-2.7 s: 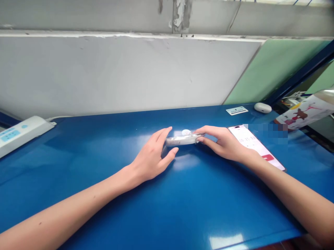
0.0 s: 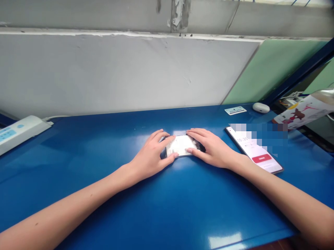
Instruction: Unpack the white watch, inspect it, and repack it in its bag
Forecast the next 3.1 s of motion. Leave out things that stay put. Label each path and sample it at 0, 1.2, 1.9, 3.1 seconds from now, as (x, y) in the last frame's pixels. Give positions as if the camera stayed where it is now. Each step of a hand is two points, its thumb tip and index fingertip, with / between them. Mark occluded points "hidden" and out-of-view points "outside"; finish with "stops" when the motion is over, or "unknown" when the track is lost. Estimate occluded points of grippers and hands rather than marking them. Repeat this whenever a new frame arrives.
right hand: (188, 150)/(185, 134) (197, 140)/(185, 134) (194, 142)/(188, 138) (192, 148)/(185, 144)

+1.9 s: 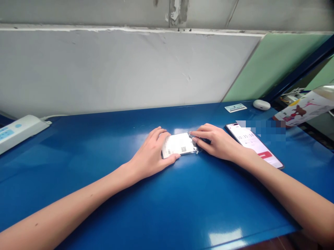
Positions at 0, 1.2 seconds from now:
right hand: (194, 139)/(187, 136) (192, 146)/(185, 142)

